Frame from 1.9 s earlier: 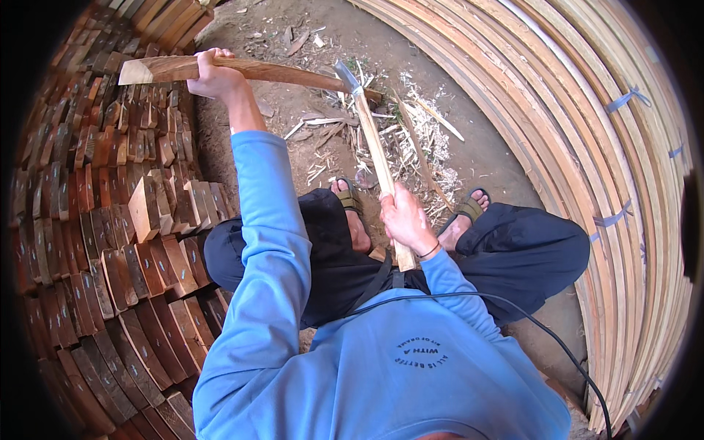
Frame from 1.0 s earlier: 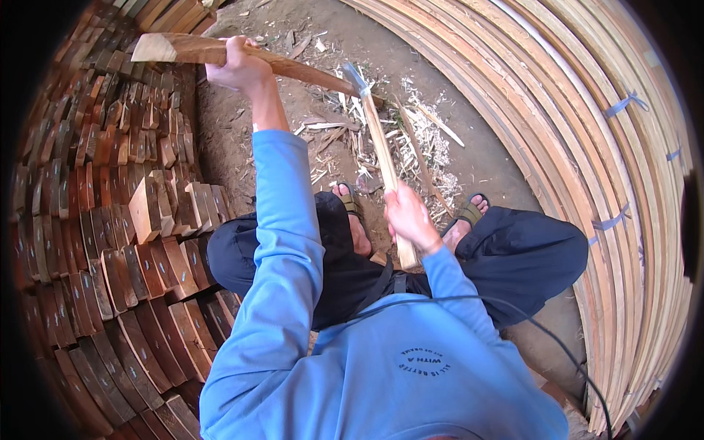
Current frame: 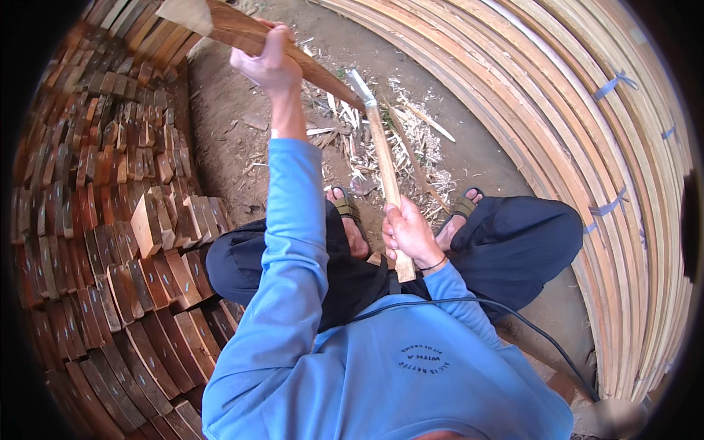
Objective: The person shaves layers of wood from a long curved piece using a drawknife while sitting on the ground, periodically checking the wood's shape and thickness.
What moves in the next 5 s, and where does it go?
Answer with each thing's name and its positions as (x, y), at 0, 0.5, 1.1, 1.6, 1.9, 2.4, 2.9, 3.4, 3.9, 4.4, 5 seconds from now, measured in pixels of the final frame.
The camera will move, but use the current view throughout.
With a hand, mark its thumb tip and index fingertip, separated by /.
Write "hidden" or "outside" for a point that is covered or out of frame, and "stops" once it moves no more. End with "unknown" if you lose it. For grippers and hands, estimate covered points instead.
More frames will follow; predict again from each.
long tapered wooden piece: (299, 63) (281, 57) (269, 65) (262, 66) (266, 70) (280, 51) (285, 54) (411, 11) (455, 76) (430, 75) (454, 75)
long wooden-handled knife: (385, 163) (383, 174) (373, 176) (368, 167) (371, 155) (375, 164) (387, 175) (479, 18) (524, 101) outside outside
left hand: (277, 27)/(274, 23) (252, 21)/(245, 20) (233, 29)/(228, 30) (223, 39)/(221, 39) (229, 42)/(223, 41) (252, 19)/(249, 15) (255, 12)/(251, 13) (425, 58)/(384, 23) unknown
right hand: (390, 206)/(386, 211) (384, 222)/(385, 227) (376, 218)/(376, 227) (371, 214)/(372, 227) (373, 197)/(375, 208) (374, 202)/(373, 211) (392, 218)/(393, 226) (428, 60)/(444, 51) (490, 70)/(497, 63) (481, 80)/(488, 61) (492, 75)/(501, 59)

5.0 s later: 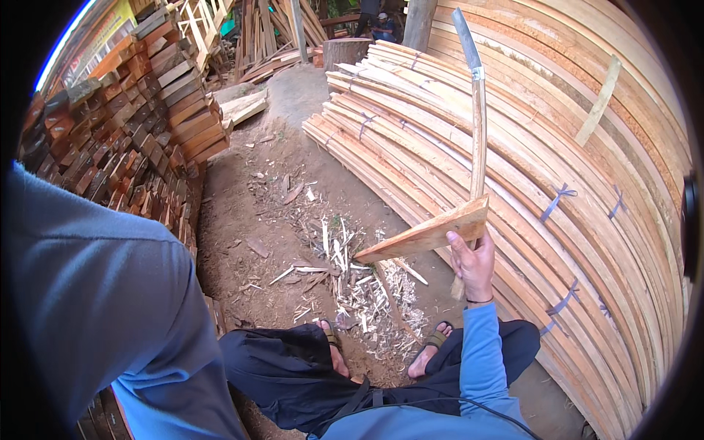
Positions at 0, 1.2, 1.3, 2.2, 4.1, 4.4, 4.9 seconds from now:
long tapered wooden piece: (427, 235) (415, 242) (415, 240) (301, 214) (300, 208) (289, 213) (279, 218)
long wooden-handled knife: (479, 148) (467, 154) (465, 154) (377, 296) (368, 292) (376, 304) (363, 305)
right hand: (452, 234)/(459, 219) (431, 241)/(442, 227) (427, 237)/(439, 225) (386, 330)/(381, 335) (378, 334)/(376, 338) (386, 341)/(383, 345) (368, 340)/(368, 345)

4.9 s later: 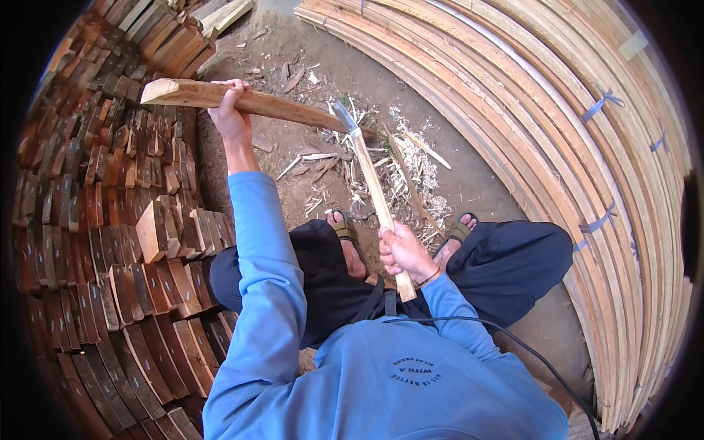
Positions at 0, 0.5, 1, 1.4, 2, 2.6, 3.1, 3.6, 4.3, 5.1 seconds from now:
long tapered wooden piece: (262, 103) (278, 96) (299, 66) (299, 85) (283, 90) (295, 92) (302, 69) (318, 58) (305, 88) (288, 76)
long wooden-handled knife: (375, 191) (368, 188) (385, 175) (391, 176) (389, 190) (397, 199) (395, 181) (396, 185) (392, 191) (381, 184)
left hand: (237, 87)/(230, 84) (257, 64)/(248, 66) (300, 42)/(298, 38) (293, 69)/(292, 59) (271, 72)/(267, 66) (280, 70)/(277, 61) (312, 75)/(320, 61) (346, 47)/(316, 40) (300, 51)/(295, 52) (277, 41)/(271, 45)
right hand: (382, 235)/(382, 240) (370, 228)/(370, 229) (394, 208)/(389, 216) (398, 211)/(396, 218) (397, 235)/(393, 239) (404, 243)/(402, 246) (404, 228)/(404, 234) (398, 230)/(402, 237) (396, 229)/(399, 235) (387, 226)/(390, 232)

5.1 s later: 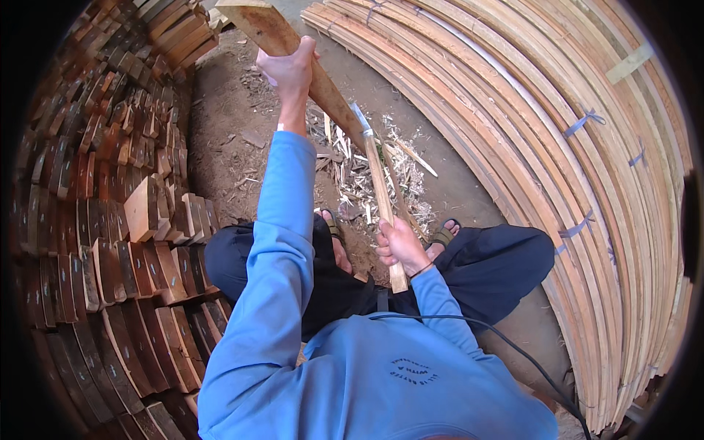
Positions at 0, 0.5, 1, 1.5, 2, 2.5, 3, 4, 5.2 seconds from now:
long tapered wooden piece: (310, 73) (322, 74) (339, 83) (325, 82) (325, 84) (316, 93) (328, 91) (324, 78) (329, 75)
long wooden-handled knife: (380, 187) (381, 181) (382, 187) (383, 192) (381, 187) (385, 214) (381, 197) (381, 177) (382, 178)
left hand: (307, 38)/(300, 41) (321, 40)/(314, 42) (343, 46)/(337, 44) (325, 34)/(317, 36) (322, 30)/(309, 30) (311, 35)/(298, 36) (321, 36)/(307, 35) (319, 51)/(313, 44) (319, 50)/(312, 44)
right hand: (382, 227)/(385, 233) (383, 221)/(384, 225) (382, 221)/(383, 229) (386, 226)/(390, 234) (385, 231)/(387, 237) (389, 254)/(392, 261) (385, 238)/(386, 244) (382, 209)/(381, 218) (382, 217)/(381, 224)

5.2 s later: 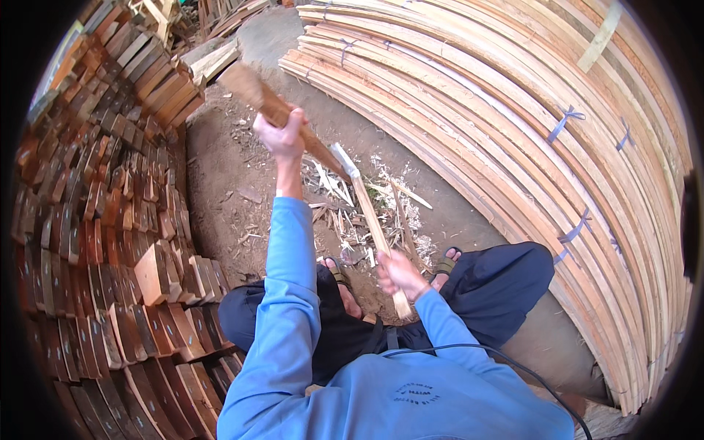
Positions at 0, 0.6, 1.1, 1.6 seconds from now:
long wooden-handled knife: (371, 220) (370, 220) (380, 244) (376, 242)
right hand: (377, 258)/(378, 265) (377, 260)/(378, 266) (383, 274)/(384, 279) (380, 274)/(379, 278)

